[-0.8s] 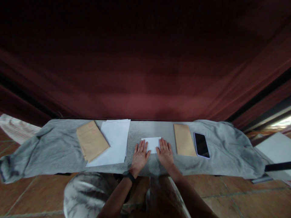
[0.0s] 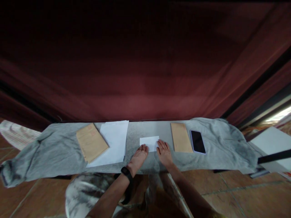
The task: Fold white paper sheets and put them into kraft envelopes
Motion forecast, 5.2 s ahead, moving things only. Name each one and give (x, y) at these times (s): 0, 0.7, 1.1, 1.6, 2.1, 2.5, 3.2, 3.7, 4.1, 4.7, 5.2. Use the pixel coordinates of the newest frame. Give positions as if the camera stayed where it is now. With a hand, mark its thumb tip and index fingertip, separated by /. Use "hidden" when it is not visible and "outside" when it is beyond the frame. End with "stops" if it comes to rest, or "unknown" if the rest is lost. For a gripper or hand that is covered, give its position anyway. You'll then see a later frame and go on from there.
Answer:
left hand: (142, 154)/(149, 149) (146, 144)/(148, 145) (145, 146)/(142, 140) (144, 151)/(143, 144) (151, 149)/(151, 141) (150, 148)/(145, 141) (157, 153)/(154, 144) (152, 153)/(149, 144) (152, 153)/(148, 144) (155, 156)/(153, 147) (152, 149)/(152, 141)
right hand: (158, 148)/(157, 142) (165, 148)/(163, 139) (163, 147)/(160, 150) (164, 147)/(164, 143) (152, 146)/(151, 141) (158, 147)/(160, 139) (160, 148)/(161, 140) (157, 154)/(158, 146) (159, 155)/(161, 146) (160, 155)/(160, 147) (158, 151)/(157, 144)

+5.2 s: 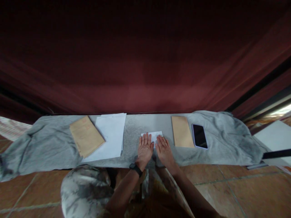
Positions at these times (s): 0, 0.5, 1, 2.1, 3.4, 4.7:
folded white paper: (152, 139) (152, 139) (152, 139) (152, 139) (152, 139) (147, 144)
left hand: (151, 144)/(151, 135) (151, 142)/(148, 134) (147, 142)/(142, 135) (158, 158)/(158, 146) (145, 138)/(146, 133) (142, 154)/(149, 152)
right hand: (157, 146)/(156, 138) (155, 141)/(157, 133) (158, 142)/(162, 134) (159, 153)/(160, 143) (159, 152)/(160, 142) (152, 143)/(149, 137)

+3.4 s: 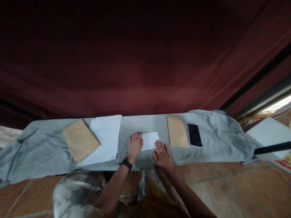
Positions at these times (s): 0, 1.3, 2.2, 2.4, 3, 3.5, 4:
folded white paper: (149, 141) (143, 144) stops
kraft envelope: (81, 140) (81, 140) (81, 140) (80, 141) (98, 146) (116, 150) (127, 153)
left hand: (141, 139)/(142, 134) (138, 155)/(145, 153) (113, 150)/(111, 143) (91, 157)/(93, 151) (108, 158)/(113, 151) (132, 164)/(133, 153) (133, 166)/(133, 143)
right hand: (154, 153)/(155, 143) (148, 144)/(144, 138) (144, 147)/(145, 138) (144, 147)/(144, 139) (142, 146)/(142, 140) (131, 155)/(128, 154) (143, 150)/(140, 149)

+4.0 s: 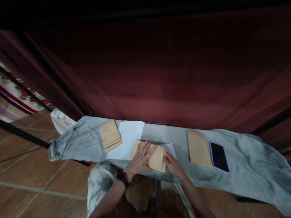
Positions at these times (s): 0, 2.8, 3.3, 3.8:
kraft envelope: (148, 156) (170, 183) (161, 179) (150, 167)
left hand: (152, 170)/(154, 147) (161, 195)/(171, 173) (157, 192)/(165, 169) (153, 177)/(158, 157)

